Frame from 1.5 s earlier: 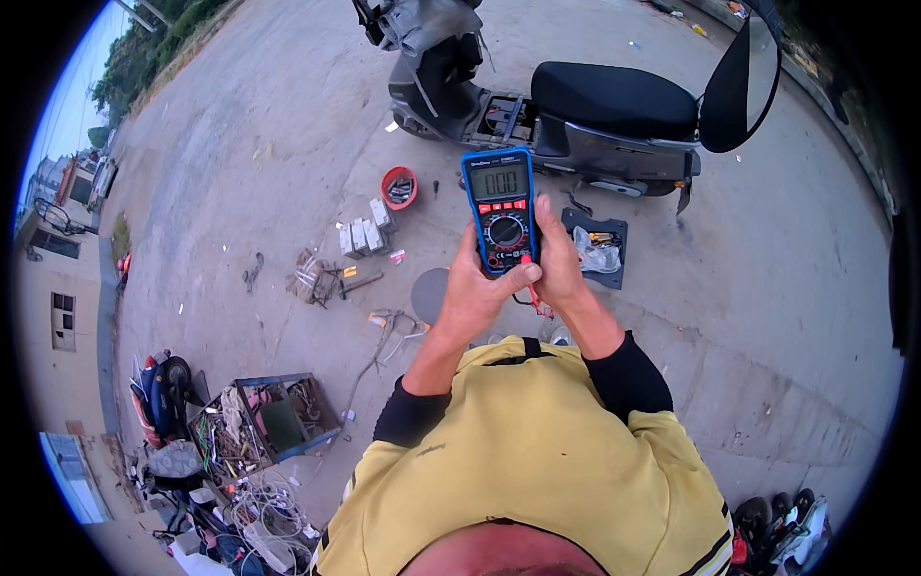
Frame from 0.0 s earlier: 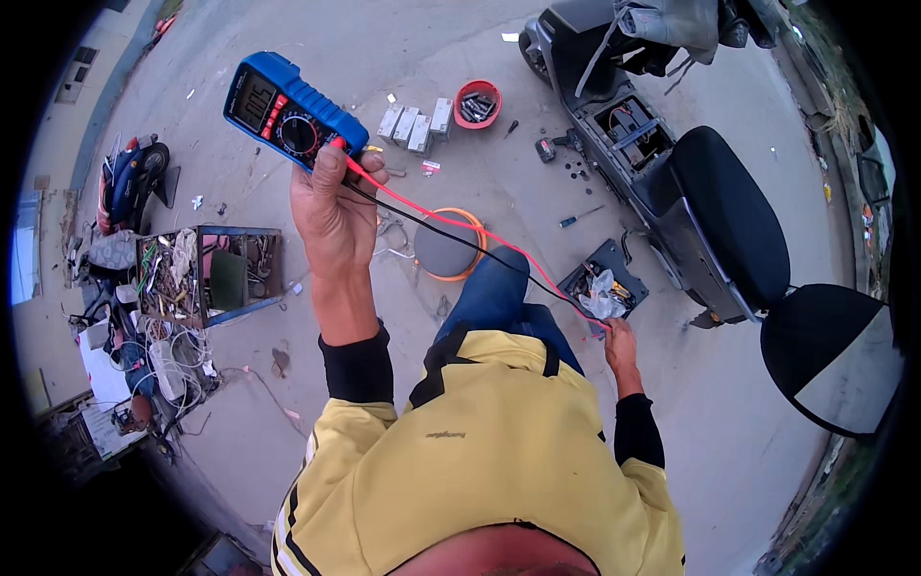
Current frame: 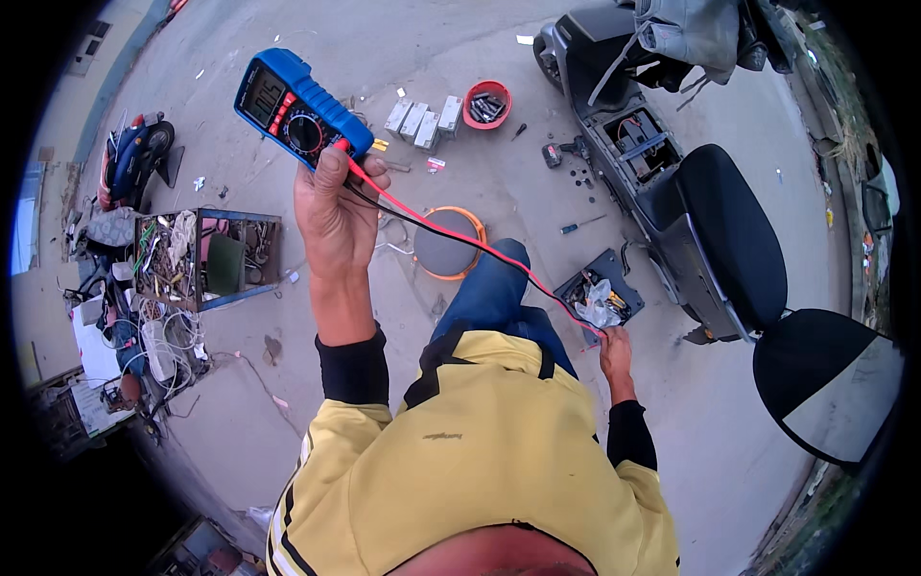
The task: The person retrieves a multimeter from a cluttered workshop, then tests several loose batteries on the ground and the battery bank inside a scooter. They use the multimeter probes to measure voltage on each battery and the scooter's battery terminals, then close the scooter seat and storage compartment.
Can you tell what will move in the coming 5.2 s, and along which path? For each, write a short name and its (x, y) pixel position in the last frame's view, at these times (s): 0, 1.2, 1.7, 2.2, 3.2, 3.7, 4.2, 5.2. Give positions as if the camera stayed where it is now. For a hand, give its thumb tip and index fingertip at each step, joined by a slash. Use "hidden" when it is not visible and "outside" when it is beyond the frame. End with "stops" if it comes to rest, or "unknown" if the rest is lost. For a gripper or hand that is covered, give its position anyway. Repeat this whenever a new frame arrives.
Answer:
blue digital multimeter: (299, 117) (480, 84) (482, 104) (418, 81) (407, 103) (408, 104) (415, 110) (419, 111)
red and black test probes: (602, 336) (518, 148) (476, 153) (504, 124) (462, 126) stops
left hand: (315, 152)/(337, 125) (490, 99)/(486, 91) (485, 123)/(489, 116) (431, 94)/(434, 88) (419, 115)/(413, 112) (421, 119)/(413, 111) (424, 125)/(417, 114) (426, 125)/(419, 116)
right hand: (600, 334)/(601, 329) (535, 142)/(530, 144) (478, 147)/(478, 145) (511, 119)/(508, 117) (458, 120)/(457, 119) (459, 116)/(460, 113) stops

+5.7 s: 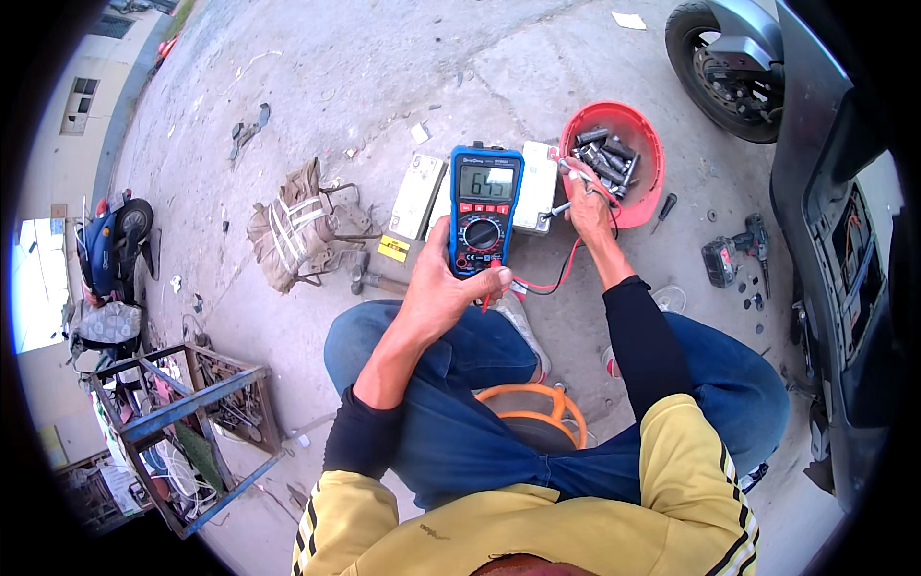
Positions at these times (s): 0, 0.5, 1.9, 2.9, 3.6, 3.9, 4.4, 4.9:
blue digital multimeter: (484, 213) (487, 212) (483, 211) (437, 197) (374, 213) (379, 215) (386, 212) (399, 209)
red and black test probes: (570, 190) hidden (567, 189) (572, 187) (525, 247) (524, 253) (525, 243) (524, 241)
left hand: (512, 272)/(484, 227) (517, 274)/(488, 226) (515, 270)/(485, 224) (476, 255)/(451, 217) (414, 261)/(403, 233) (418, 264)/(407, 232) (428, 262)/(412, 228) (438, 261)/(422, 231)

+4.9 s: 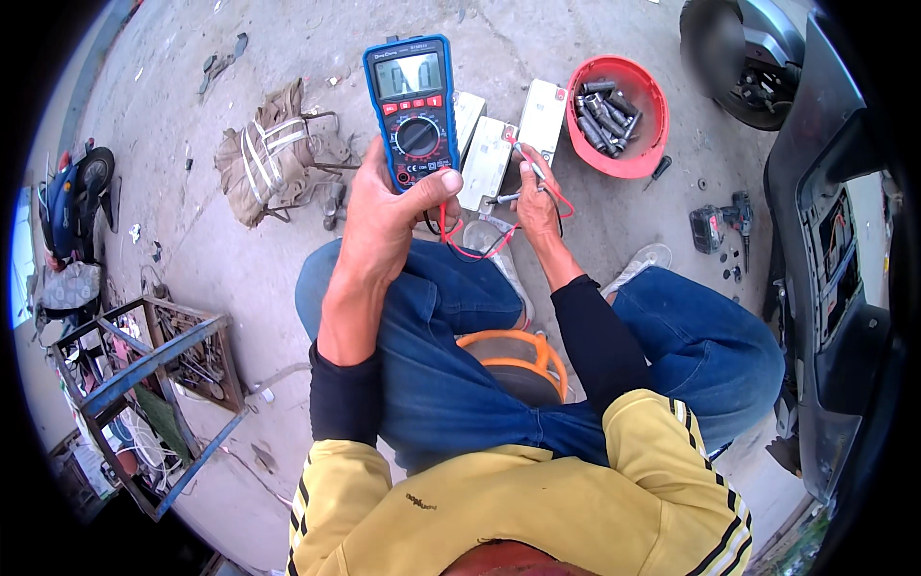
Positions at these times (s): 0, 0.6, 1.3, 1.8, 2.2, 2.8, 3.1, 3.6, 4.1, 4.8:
blue digital multimeter: (414, 115) (428, 118) (440, 120) (443, 121) (438, 116) (435, 116) (437, 116) (436, 117) (443, 116) (371, 109)
left hand: (458, 174)/(434, 144) (472, 178)/(439, 137) (483, 183)/(448, 135) (485, 184)/(450, 135) (486, 178)/(452, 140) (484, 175)/(447, 138) (483, 177)/(446, 137) (484, 177)/(447, 137) (488, 176)/(449, 132) (427, 159)/(400, 129)

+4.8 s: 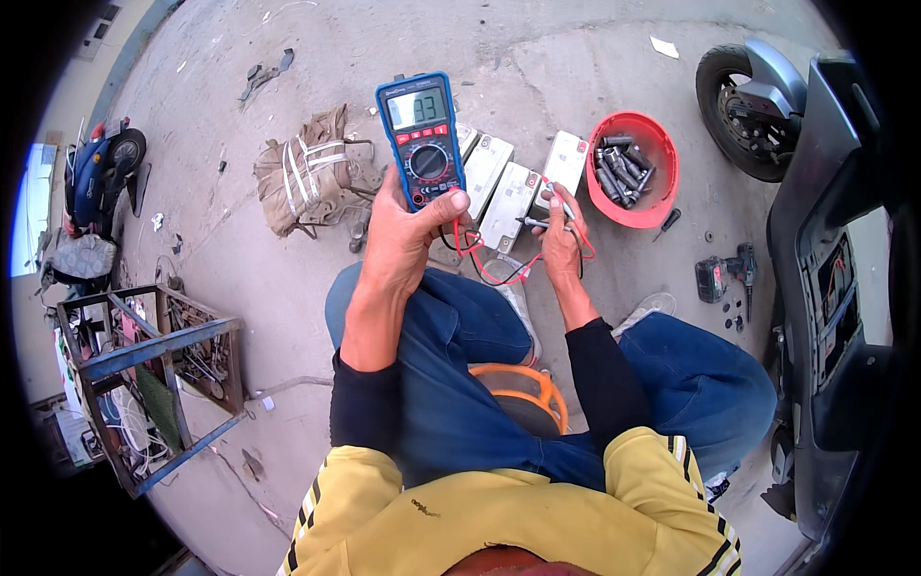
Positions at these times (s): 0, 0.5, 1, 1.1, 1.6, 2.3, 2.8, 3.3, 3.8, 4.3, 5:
blue digital multimeter: (423, 143) (384, 146) (384, 146) (388, 145) (395, 147) (412, 147) (418, 149) (394, 145) (401, 146) (406, 145) (411, 148)
red and black test probes: (551, 213) (493, 193) (487, 188) (490, 186) (491, 184) (498, 181) stops
left hand: (469, 194)/(445, 165) (429, 188)/(409, 166) (430, 190)/(410, 166) (430, 189)/(414, 165) (437, 191)/(421, 167) (453, 193)/(431, 165) (456, 195)/(427, 163) (436, 184)/(418, 162) (446, 188)/(422, 160) (449, 190)/(424, 162) (452, 192)/(425, 161)
right hand: (551, 198)/(550, 184) (490, 181)/(489, 166) (484, 175)/(484, 159) (486, 173)/(487, 156) (490, 170)/(494, 151) stops

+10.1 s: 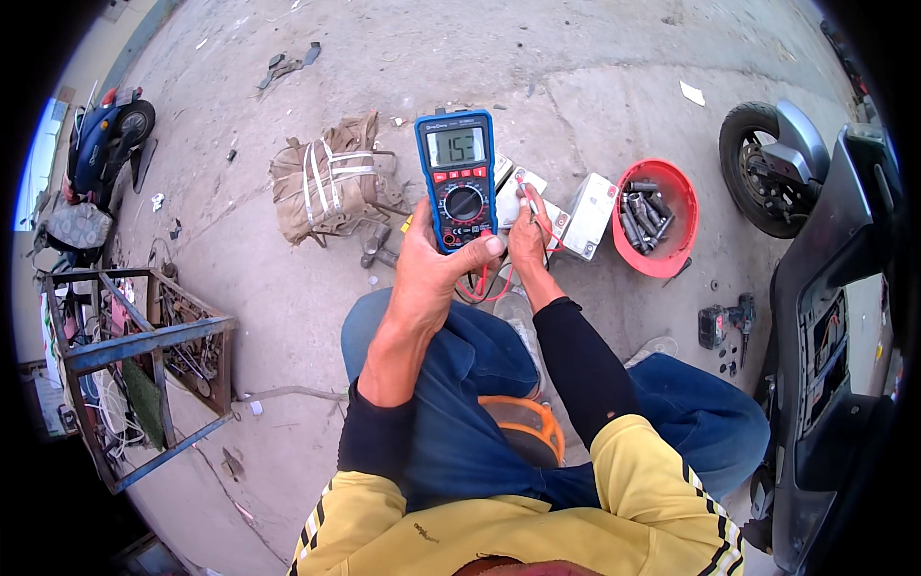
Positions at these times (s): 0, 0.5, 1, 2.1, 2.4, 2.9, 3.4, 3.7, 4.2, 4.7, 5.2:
blue digital multimeter: (460, 184) (465, 182) (466, 183) (374, 180) stops
red and black test probes: (525, 210) (528, 209) (527, 209) (493, 201) (483, 198) (484, 193) (497, 185) (498, 181) (506, 177) (481, 195) (477, 194)
left hand: (503, 243)/(471, 198) (505, 240)/(474, 197) (508, 240)/(473, 196) (420, 220)/(406, 195) (419, 222)/(403, 198) (420, 221)/(407, 195) stops
right hand: (525, 199)/(527, 184) (527, 199)/(528, 184) (527, 199)/(527, 184) (493, 187)/(496, 172) (480, 186)/(484, 169) (484, 181)/(488, 162) (510, 176)/(505, 164) (515, 169)/(506, 159) (523, 160)/(507, 144) (480, 181)/(479, 169) (476, 181)/(475, 166)

